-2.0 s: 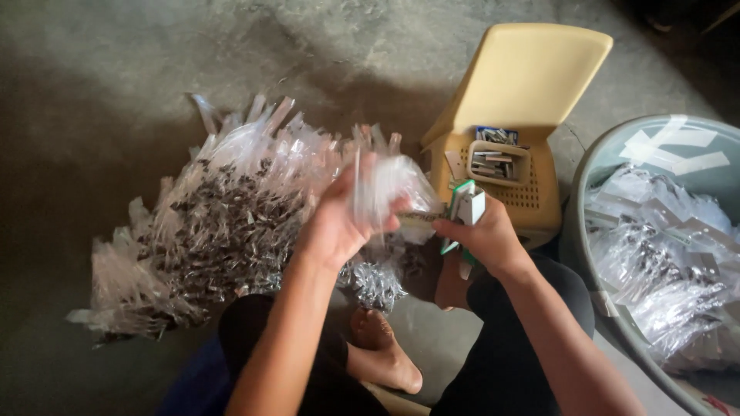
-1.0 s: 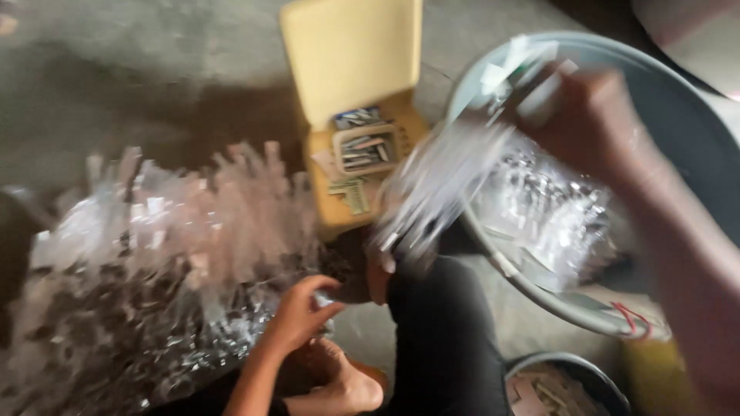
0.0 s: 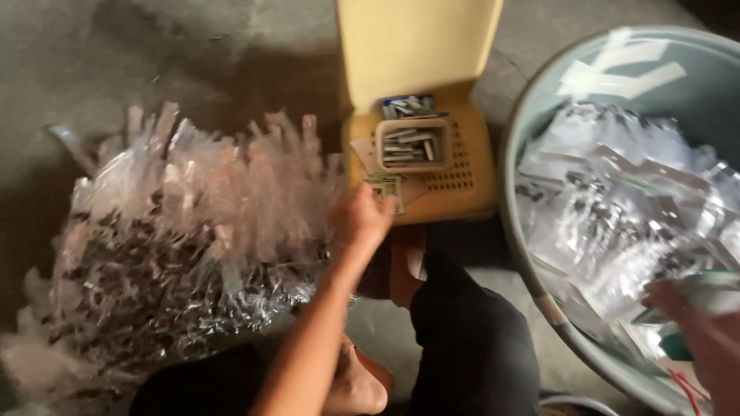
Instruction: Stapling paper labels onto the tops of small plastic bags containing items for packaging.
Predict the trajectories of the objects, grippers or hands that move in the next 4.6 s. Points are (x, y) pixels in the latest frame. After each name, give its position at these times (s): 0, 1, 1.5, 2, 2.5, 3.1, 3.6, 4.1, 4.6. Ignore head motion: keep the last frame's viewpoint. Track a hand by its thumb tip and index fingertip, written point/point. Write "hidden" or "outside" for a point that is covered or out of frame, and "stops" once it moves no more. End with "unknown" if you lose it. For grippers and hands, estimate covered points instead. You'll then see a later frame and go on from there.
green and white stapler: (705, 303) (395, 184) (402, 185) (337, 204) (354, 252) (354, 253) (349, 194) (425, 209) (376, 200)
bundle of small clear plastic bags: hidden hidden (267, 271) (180, 169) (234, 328) (229, 350) (242, 334) (366, 221) (324, 231)
printed paper label: (384, 191) (347, 197) (361, 199) (283, 206) (234, 280) (249, 277) (255, 261) (388, 204) (332, 215)
left hand: (389, 198)/(369, 197) (214, 219)/(205, 210) (248, 257)/(246, 264) (190, 226)/(178, 223) (207, 334)/(175, 322) (242, 299)/(186, 289) (248, 281)/(226, 282) (251, 230)/(245, 223) (240, 216)/(226, 216)
right hand: (660, 297)/(660, 286) (370, 204)/(370, 179) (378, 204)/(383, 178) (309, 218)/(319, 198) (310, 281)/(313, 249) (299, 239)/(306, 210) (323, 178)/(327, 161) (401, 210)/(413, 184) (346, 221)/(351, 197)

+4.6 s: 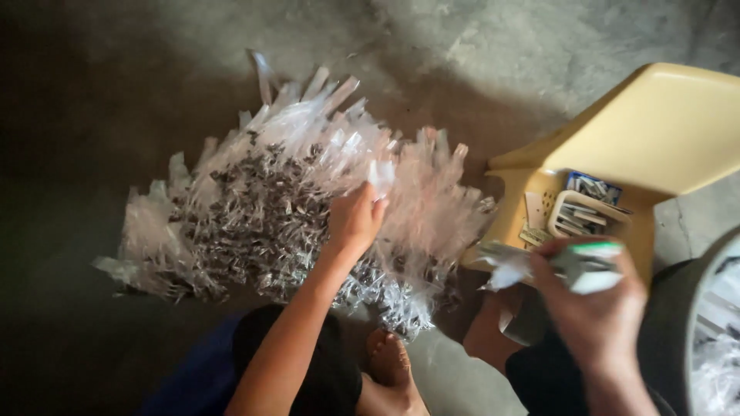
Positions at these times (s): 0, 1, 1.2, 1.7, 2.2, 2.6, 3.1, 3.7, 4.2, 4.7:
green and white stapler: (590, 266) (589, 310) (655, 328) outside (574, 247) (596, 273) (624, 293) (546, 261) (639, 322) (695, 349)
bundle of small clear plastic bags: (506, 266) (492, 336) (502, 372) (494, 335) (485, 331) (489, 270) (516, 252) (475, 255) (512, 333) (535, 381)
printed paper label: (504, 252) (499, 302) (506, 301) (521, 298) (500, 288) (508, 254) (550, 256) (474, 240) (535, 284) (540, 327)
left hand: (381, 204)/(372, 199) (504, 330)/(515, 321) (492, 339)/(539, 360) (481, 307)/(483, 286) (479, 298)/(482, 283) (480, 273)/(485, 245) (371, 271)/(370, 271) (442, 205)/(431, 197) (540, 345)/(505, 316) (541, 386)/(612, 401)
right hand: (537, 268)/(558, 250) (517, 317)/(549, 298) (545, 319)/(581, 306) (615, 319)/(687, 318) (586, 212)/(559, 227) (547, 278)/(570, 252) (589, 282)/(627, 263) (501, 260)/(528, 247) (556, 297)/(611, 295) (593, 344)/(651, 324)

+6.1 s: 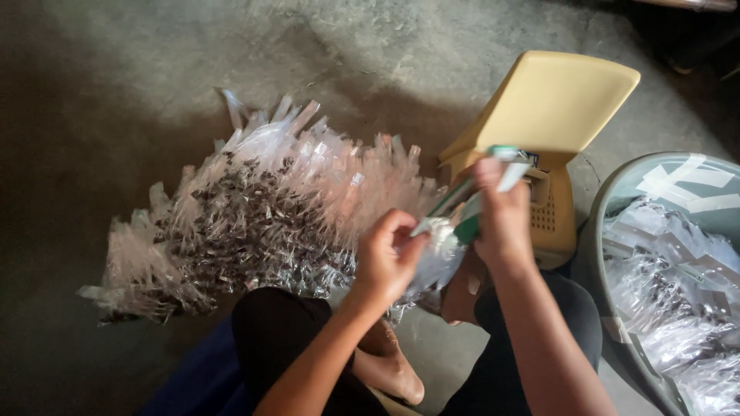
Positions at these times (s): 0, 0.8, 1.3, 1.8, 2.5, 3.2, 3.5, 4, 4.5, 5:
green and white stapler: (480, 191) (445, 244) (472, 225) (460, 241) (710, 203) (647, 360) (688, 364) (677, 264) (522, 201) (519, 210)
bundle of small clear plastic bags: (434, 257) (426, 245) (403, 229) (412, 293) (565, 251) (680, 351) (674, 317) hidden hidden hidden
printed paper label: (432, 226) (425, 215) (431, 239) (423, 247) (642, 205) hidden hidden hidden hidden hidden
printed paper label: hidden hidden hidden hidden hidden hidden (472, 207) (485, 223) (473, 196) (463, 212)
left hand: (430, 234)/(421, 228) (418, 239)/(412, 216) (380, 193)/(392, 165) (420, 262)/(413, 193) (415, 324)/(425, 307) (431, 261)/(437, 245) (462, 229)/(469, 217) (481, 222)/(481, 222) (456, 189)/(461, 178) (357, 225)/(349, 225)
right hand: (495, 155)/(477, 177) (450, 243)/(449, 225) (444, 246)/(456, 228) (449, 258)/(464, 229) (673, 214)/(689, 197) (650, 371)/(657, 369) (668, 376)/(683, 369) (638, 256)/(647, 249) (497, 212)/(507, 191) (492, 216)/(512, 196)

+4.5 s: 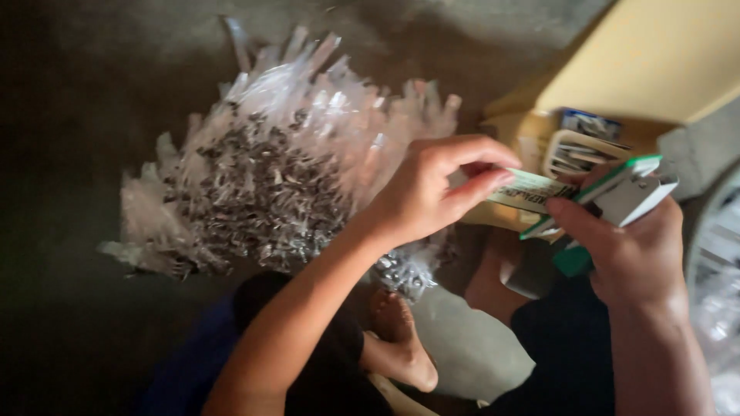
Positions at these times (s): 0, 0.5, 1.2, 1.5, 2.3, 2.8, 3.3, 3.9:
green and white stapler: (607, 202) (598, 212) (523, 172) (691, 189) outside (610, 173) (634, 209) (592, 193)
bundle of small clear plastic bags: hidden (365, 177) (423, 103) (506, 214) (458, 300) (480, 269) (525, 207) (514, 215)
printed paper label: (532, 191) (512, 200) (456, 162) (494, 150) (501, 227) (489, 215) (532, 188) (517, 185)
left hand: (508, 185)/(519, 172) (378, 182)/(367, 181) (434, 141)/(413, 137) (504, 222)/(454, 113) (490, 242)/(495, 226) (499, 227)/(497, 214) (410, 204)/(398, 204) (403, 168)/(398, 164)
right hand: (563, 212)/(585, 183) (554, 214)/(590, 190) (482, 178)/(503, 160) (567, 192)/(632, 164) outside (630, 134)/(607, 138) (564, 209)/(602, 191) (542, 197)/(576, 179)

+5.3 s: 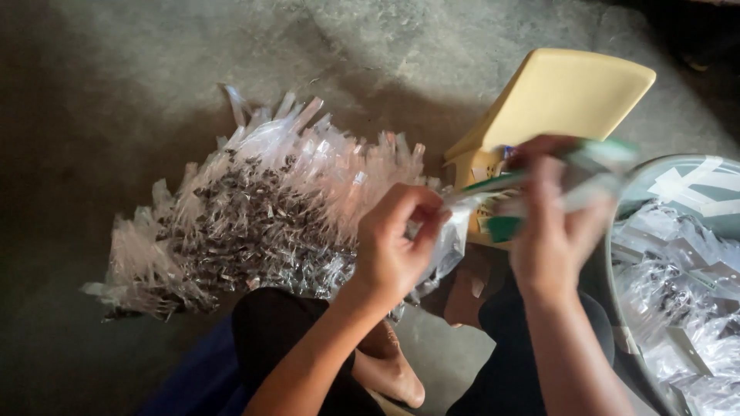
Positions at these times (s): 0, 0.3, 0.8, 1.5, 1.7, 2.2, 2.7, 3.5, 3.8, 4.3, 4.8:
green and white stapler: (555, 187) (492, 173) (557, 195) (572, 218) (573, 219) (552, 213) (543, 210) (557, 214) (547, 215) (582, 196) (522, 173)
bundle of small clear plastic bags: (445, 243) (445, 262) (417, 234) (494, 208) (494, 211) (479, 222) (456, 218) (470, 227) (463, 239) (447, 246) (451, 247)
printed paper label: (460, 199) (448, 198) (433, 196) (525, 196) (512, 199) (486, 206) (466, 177) (453, 200) (460, 205) (452, 203) (458, 212)
left hand: (448, 212)/(440, 204) (448, 218)/(443, 213) (414, 215)/(413, 208) (411, 275)/(395, 258) (392, 273)/(390, 270) (418, 182)/(413, 176) (482, 226)/(449, 193) (487, 214)/(487, 160) (473, 214)/(476, 186) (464, 212)/(462, 192) (461, 224)/(447, 210)
right hand: (532, 163)/(550, 158) (485, 138)/(485, 166) (602, 168)/(571, 168) (543, 214)/(570, 194) (550, 215)/(577, 196) (512, 220)/(527, 207) (492, 210)/(519, 199) (506, 224)/(535, 206) (484, 221)/(518, 211) (554, 163)/(566, 173) (516, 138)/(511, 173)

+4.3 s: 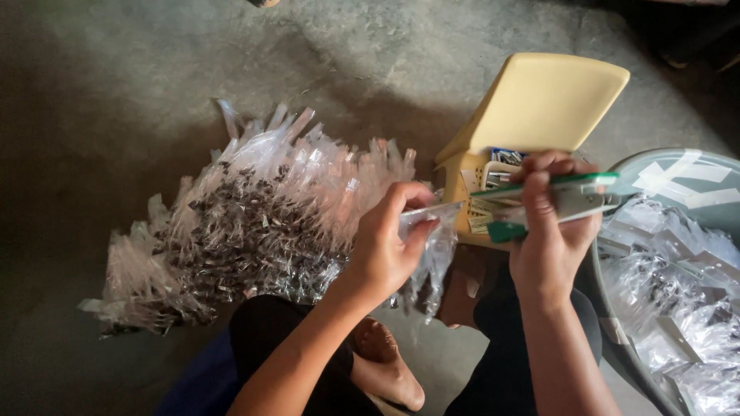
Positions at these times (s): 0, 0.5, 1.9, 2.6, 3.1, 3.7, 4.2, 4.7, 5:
green and white stapler: (549, 202) (496, 181) (480, 197) (530, 196) (506, 217) (473, 235) (491, 253) (531, 231) outside
bundle of small clear plastic bags: (428, 254) (433, 255) (436, 262) (418, 250) (434, 234) (426, 240) (443, 231) (480, 267) (617, 213)
printed paper label: (431, 213) (439, 220) (441, 227) (422, 217) (442, 204) (431, 224) (442, 246) (595, 205) (695, 178)
left hand: (443, 220)/(439, 202) (442, 232)/(427, 219) (446, 233)/(436, 230) (421, 230)/(411, 223) (452, 233)/(418, 197) (415, 236)/(405, 225) (456, 269)/(432, 182) (476, 305)/(471, 276) (428, 302)/(434, 287)
right hand: (522, 172)/(534, 180) (488, 148)/(487, 181) (503, 163)/(484, 187) (549, 169)/(525, 187) (465, 228)/(482, 219) (451, 240)/(468, 224) (462, 254)/(475, 246) (508, 249)/(524, 223) outside

